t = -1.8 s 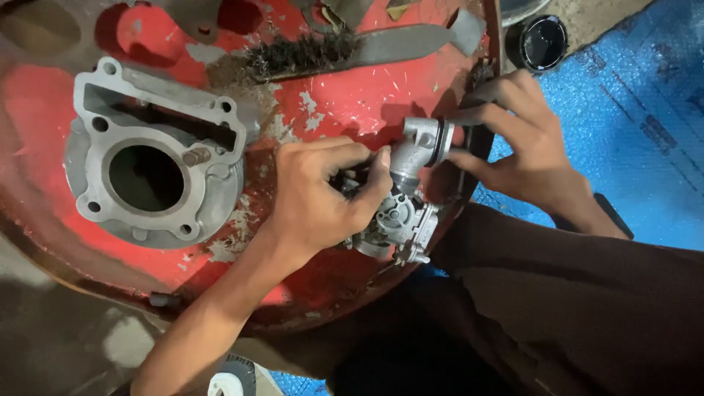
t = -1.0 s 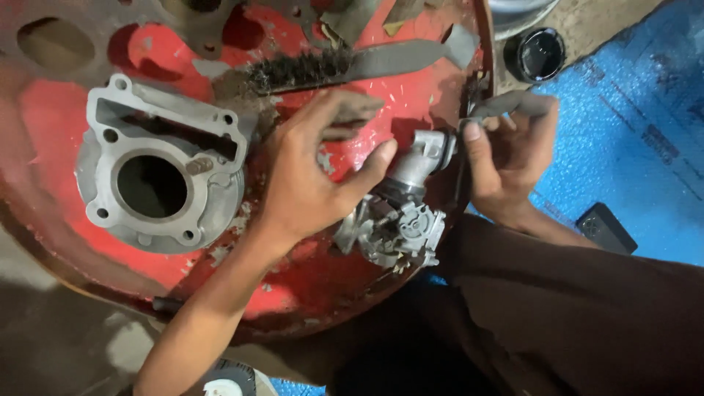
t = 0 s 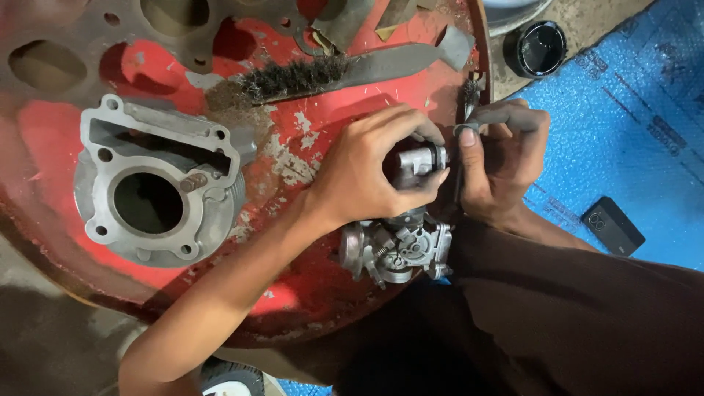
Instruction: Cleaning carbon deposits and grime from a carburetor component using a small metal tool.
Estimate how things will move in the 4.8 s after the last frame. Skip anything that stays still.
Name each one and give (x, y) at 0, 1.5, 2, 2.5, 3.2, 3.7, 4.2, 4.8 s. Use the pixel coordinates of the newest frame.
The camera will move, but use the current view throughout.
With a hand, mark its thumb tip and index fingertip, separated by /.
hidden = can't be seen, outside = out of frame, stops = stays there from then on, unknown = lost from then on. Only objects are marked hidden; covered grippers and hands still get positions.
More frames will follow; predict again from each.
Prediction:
silver carburetor with intake elbow: (405, 220) (374, 215) (370, 194) (365, 192) (360, 189) stops
small gray abrasive scraper piece: (465, 128) (463, 127) (453, 128) (439, 121) (404, 112) (392, 104) (399, 108) (393, 94)
left hand: (444, 173)/(434, 150) (413, 162)/(374, 152) (399, 111)/(390, 91) (351, 121)/(366, 94) (363, 127)/(365, 93) (362, 126)/(368, 98) stops
right hand: (473, 129)/(487, 125) (470, 122)/(484, 123) (459, 129)/(474, 111) (448, 125)/(445, 122) (402, 115)/(411, 106) (389, 107)/(414, 119) (396, 115)/(414, 125) (393, 98)/(423, 114)

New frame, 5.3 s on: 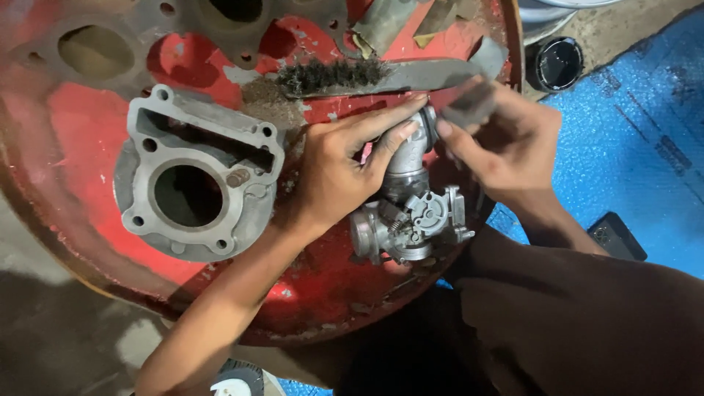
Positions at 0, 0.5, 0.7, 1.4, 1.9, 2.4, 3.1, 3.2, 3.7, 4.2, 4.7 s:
small gray abrasive scraper piece: (440, 114) (441, 121) (432, 97) (441, 120) (439, 109) (433, 101) (444, 123) (442, 124) (442, 122) (440, 117) (439, 111)
left hand: (405, 127)/(416, 100) (407, 129)/(418, 99) (408, 128)/(418, 100) (408, 127)/(421, 101) (407, 127)/(421, 101) (408, 127)/(420, 101) (408, 129)/(417, 99) (406, 128)/(419, 103) (406, 126)/(419, 100) (404, 129)/(410, 96) (411, 133)/(402, 128)
right hand: (439, 120)/(457, 138) (438, 127)/(460, 143) (431, 101)/(455, 118) (440, 125)/(458, 143) (440, 114)/(460, 130) (435, 103)/(462, 127) (441, 125)/(460, 145) (443, 128)/(459, 146) (444, 128)/(461, 145) (438, 119)/(452, 135) (442, 116)/(460, 135)

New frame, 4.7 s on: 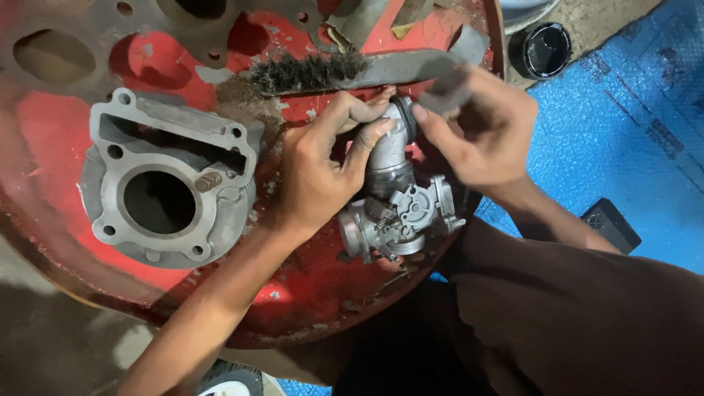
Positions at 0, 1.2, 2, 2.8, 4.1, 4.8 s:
silver carburetor with intake elbow: (392, 184) (391, 188) (398, 196) (399, 198) (374, 155) (373, 161)
small gray abrasive scraper piece: (417, 102) (438, 127) (436, 123) (455, 118) (460, 173) (443, 186)
left hand: (387, 126)/(378, 121) (358, 119)/(375, 94) (496, 234)/(333, 182) (440, 252)/(346, 176) (418, 200)/(410, 181) (406, 198)/(400, 189)
right hand: (420, 107)/(440, 126) (438, 119)/(452, 122) (444, 118)/(453, 114) (465, 116)/(468, 117) (473, 167)/(465, 170) (457, 191)/(449, 189)

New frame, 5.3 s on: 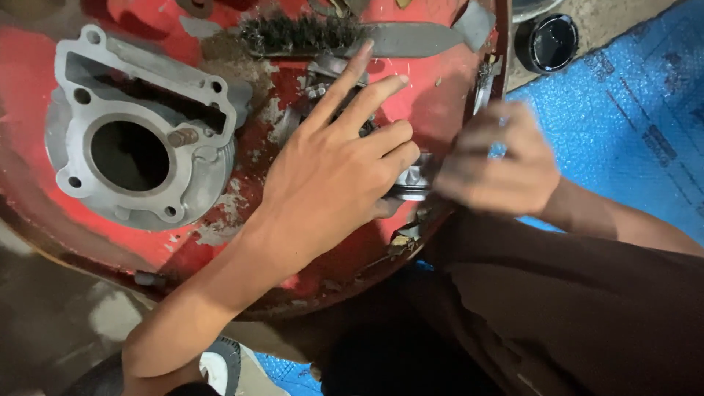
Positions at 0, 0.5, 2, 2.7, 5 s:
small gray abrasive scraper piece: (430, 176) (427, 180) (428, 192) (429, 186) (443, 130)
left hand: (383, 161)/(383, 166) (391, 169)/(393, 159) (392, 183)/(400, 165) (398, 199)/(397, 165) (400, 193)/(407, 152)
right hand: (438, 173)/(432, 176) (440, 171)/(431, 185) (457, 218)/(426, 192) (456, 207)/(430, 188) (522, 126)/(502, 119)

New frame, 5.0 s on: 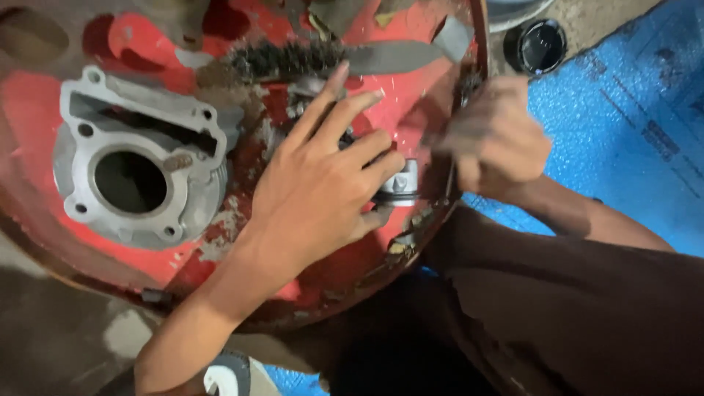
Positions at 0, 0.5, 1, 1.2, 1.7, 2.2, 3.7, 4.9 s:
silver carburetor with intake elbow: (348, 141) (342, 150) (325, 197) (303, 203) (293, 202) stops
small gray abrasive scraper piece: (428, 144) (441, 127) (418, 136) (391, 176) (299, 230) hidden hidden hidden
left hand: (389, 207)/(392, 167) (384, 143)/(389, 167) (389, 249)/(347, 190) (392, 248)/(319, 191) (347, 273)/(314, 191) (349, 255)/(312, 191) (340, 279)/(314, 180) (349, 266)/(313, 180)
right hand: (502, 137)/(484, 131) (459, 126)/(450, 127) (428, 137)/(425, 139) (408, 173)/(403, 170) (340, 248)/(313, 219) (334, 280)/(303, 225) (311, 240)/(300, 232) (324, 247)/(314, 212)

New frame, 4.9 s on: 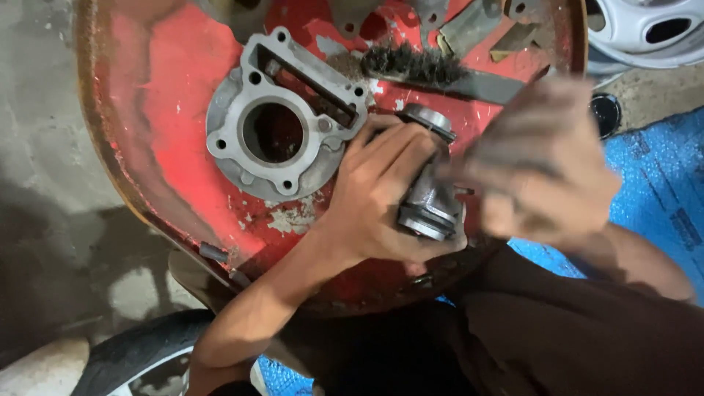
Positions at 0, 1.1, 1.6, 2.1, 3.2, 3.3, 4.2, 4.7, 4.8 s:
small gray abrasive scraper piece: hidden hidden hidden (530, 134) (454, 179) (454, 174) (467, 186) (455, 177) (451, 172)
left hand: (471, 243)/(444, 163) (475, 232)/(446, 165) (462, 251)/(442, 165) (477, 209)/(453, 175) (477, 219)/(448, 157) (476, 220)/(443, 162) (479, 218)/(440, 163) (484, 234)/(440, 162) (486, 232)/(439, 163)
right hand: (481, 213)/(452, 188) (482, 236)/(440, 199) (494, 181)/(447, 186) (546, 123)/(550, 129) (452, 187)/(476, 165) (447, 178)/(472, 165) (468, 186)/(481, 178) (450, 177)/(475, 175) (450, 176)/(467, 173)

